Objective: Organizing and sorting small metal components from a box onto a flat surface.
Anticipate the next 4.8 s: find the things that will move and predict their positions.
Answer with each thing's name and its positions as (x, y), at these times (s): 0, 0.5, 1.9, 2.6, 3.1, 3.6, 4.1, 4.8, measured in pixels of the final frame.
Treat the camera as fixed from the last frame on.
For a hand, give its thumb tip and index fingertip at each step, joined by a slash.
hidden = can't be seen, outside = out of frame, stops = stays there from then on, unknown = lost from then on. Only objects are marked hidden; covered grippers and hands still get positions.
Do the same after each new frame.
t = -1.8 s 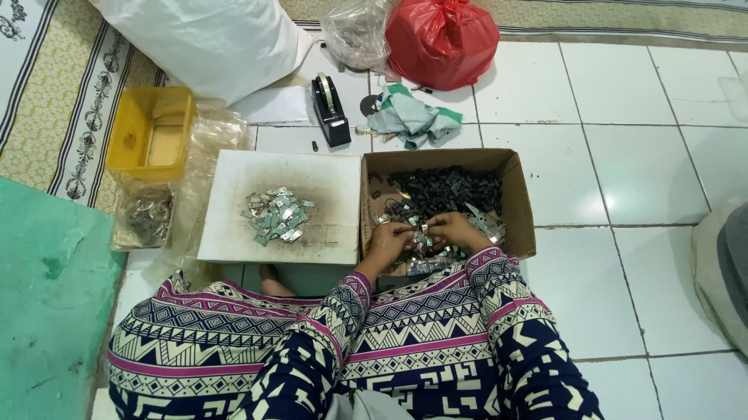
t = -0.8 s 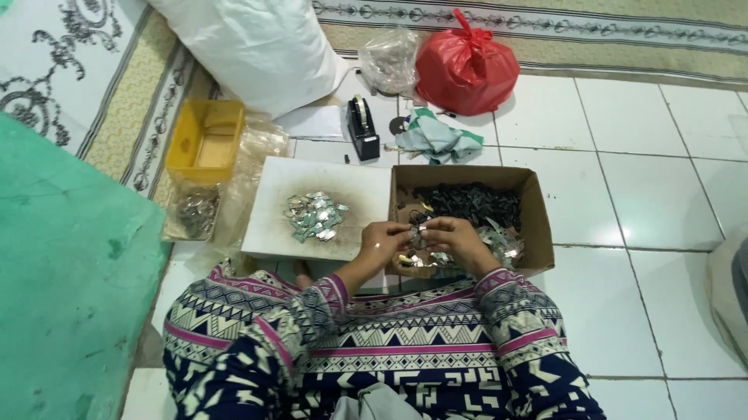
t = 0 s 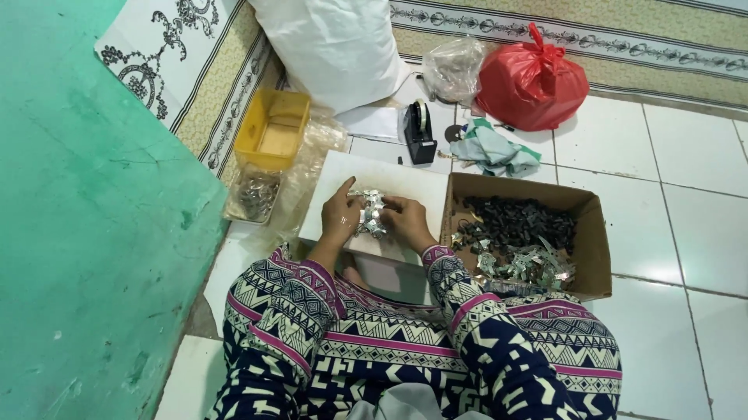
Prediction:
left hand: (361, 201)/(352, 180) (412, 230)/(416, 220) (484, 268)/(482, 254) (482, 270)/(480, 259) (487, 270)/(488, 264) (485, 268)/(482, 265) (486, 260)/(485, 263) (481, 266)/(477, 262)
right hand: (379, 213)/(382, 200) (508, 245)/(507, 232) (509, 248)/(509, 241) (493, 270)/(494, 262) (499, 233)/(500, 227) (491, 285)/(490, 272) (490, 280)/(492, 276) (498, 268)/(497, 264)

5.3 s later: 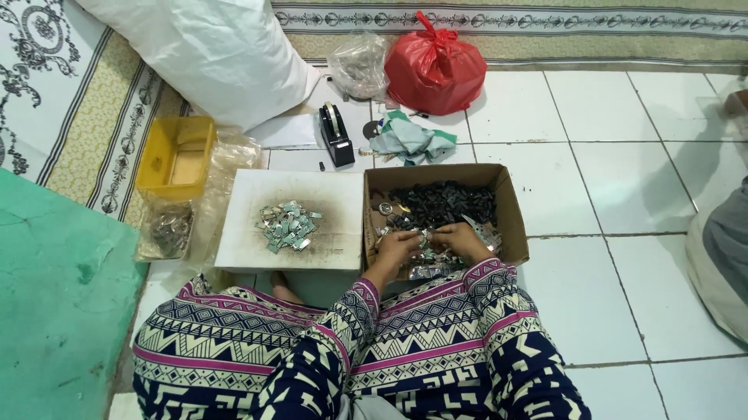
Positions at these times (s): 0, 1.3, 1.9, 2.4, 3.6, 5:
bunch of small metal plates: (427, 241) (285, 224) hidden hidden hidden hidden
left hand: (421, 238)/(414, 233) (273, 216)/(274, 209) (297, 225)/(296, 214) (411, 259)/(418, 251) (414, 261)/(411, 254) (418, 265)/(412, 265)
right hand: (432, 238)/(432, 238) (290, 228)/(293, 225) (385, 231)/(383, 226) (435, 253)/(434, 249) (424, 263)/(426, 258) (422, 270)/(416, 259)

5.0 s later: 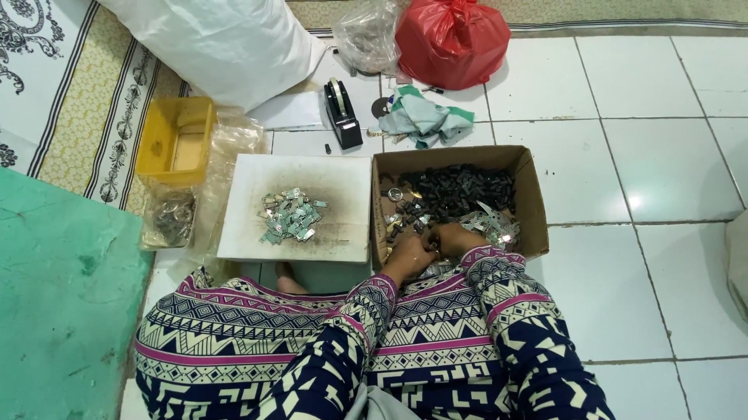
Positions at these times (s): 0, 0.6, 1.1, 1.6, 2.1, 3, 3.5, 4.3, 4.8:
left hand: (434, 255)/(427, 255) (433, 257)/(430, 255) (430, 245)/(425, 234) (418, 224)/(415, 221) (439, 234)/(428, 222) (423, 230)/(419, 223) (431, 231)/(423, 223) (418, 217)/(420, 215) (430, 225)/(423, 217)
right hand: (439, 261)/(432, 248) (440, 259)/(439, 256) (442, 249)/(440, 244) (440, 239)/(440, 236) (441, 239)/(440, 229) (444, 230)/(440, 216) (445, 230)/(440, 214) (446, 225)/(446, 204) (439, 226)/(441, 216)

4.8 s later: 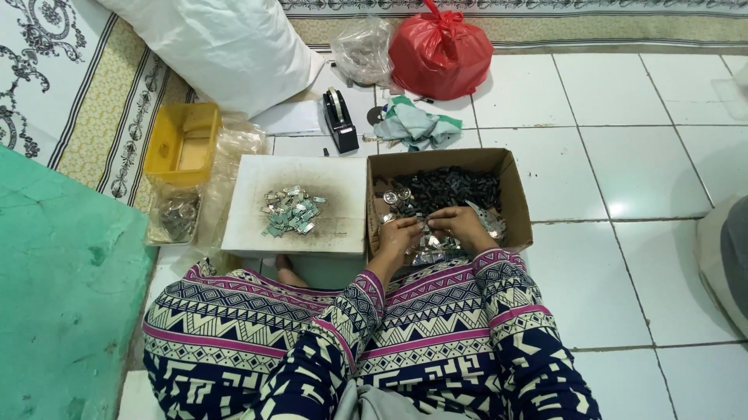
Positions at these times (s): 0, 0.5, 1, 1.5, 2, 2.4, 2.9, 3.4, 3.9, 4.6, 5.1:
bunch of small metal plates: (427, 233) (421, 231) (319, 218) (281, 214) hidden hidden hidden hidden hidden hidden hidden
left hand: (421, 224)/(415, 216) (410, 220)/(409, 216) (309, 221)/(309, 209) (266, 205)/(266, 192) (268, 203)/(267, 191) (349, 224)/(352, 212) (421, 244)/(427, 237) (421, 262)/(425, 253) (428, 262)/(429, 259) (423, 245)/(424, 244) (427, 239)/(424, 234)
right hand: (430, 224)/(431, 215) (426, 220)/(427, 216) (323, 213)/(327, 206) (288, 208)/(282, 200) (309, 199)/(299, 184) (438, 223)/(433, 213) (474, 238)/(469, 231) (473, 239)/(464, 232) (464, 246)/(464, 238) (440, 247)/(441, 241) (439, 236)/(442, 235)

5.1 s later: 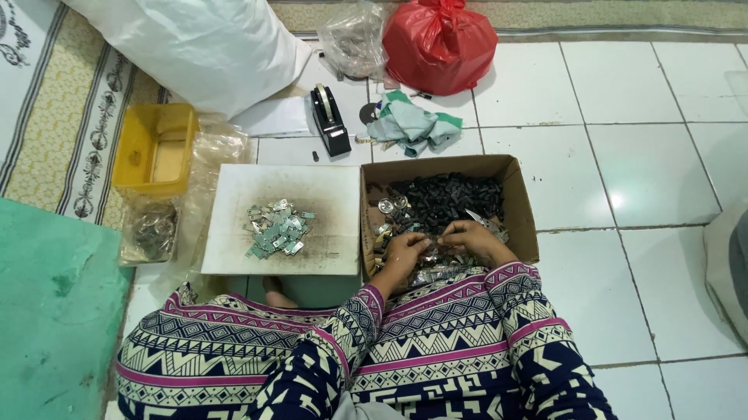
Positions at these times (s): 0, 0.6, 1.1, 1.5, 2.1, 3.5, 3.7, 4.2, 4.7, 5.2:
bunch of small metal plates: (434, 247) (420, 244) (299, 233) (274, 224) hidden hidden hidden hidden hidden hidden
bunch of small metal plates: hidden hidden hidden hidden hidden (421, 249) (421, 246) (422, 242) (420, 240) (408, 235)
left hand: (428, 243)/(424, 237) (415, 237)/(413, 234) (293, 231)/(292, 229) (260, 223)/(257, 217) (373, 249)/(377, 236) (416, 249)/(413, 247) (415, 247)/(410, 243) (414, 243)/(409, 240) (416, 244)/(409, 240) (400, 239)/(398, 234)
right hand: (441, 240)/(444, 240) (425, 240)/(431, 237) (301, 227)/(309, 220) (290, 221)/(287, 209) (458, 239)/(454, 228) (426, 247)/(425, 237) (427, 245)/(424, 227) (425, 245)/(422, 216) (424, 242)/(422, 213) (411, 236)/(411, 209)

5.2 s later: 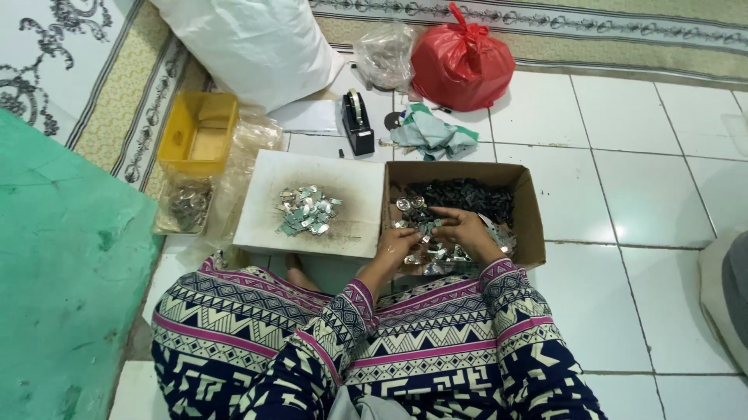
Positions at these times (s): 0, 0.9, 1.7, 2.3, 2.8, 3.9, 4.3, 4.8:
bunch of small metal plates: (428, 233) (289, 202) hidden hidden hidden hidden hidden hidden
left hand: (420, 237)/(418, 233) (282, 203)/(278, 197) (411, 241)/(416, 233) (436, 266)/(437, 258) (434, 260)/(438, 259) (432, 235)/(432, 236) (438, 240)/(433, 234) (432, 234)/(430, 227)
right hand: (432, 234)/(433, 210) (298, 210)/(289, 189) (477, 254)/(471, 243) (462, 256)/(458, 248) (449, 259)/(447, 255) (443, 234)/(443, 230) stops

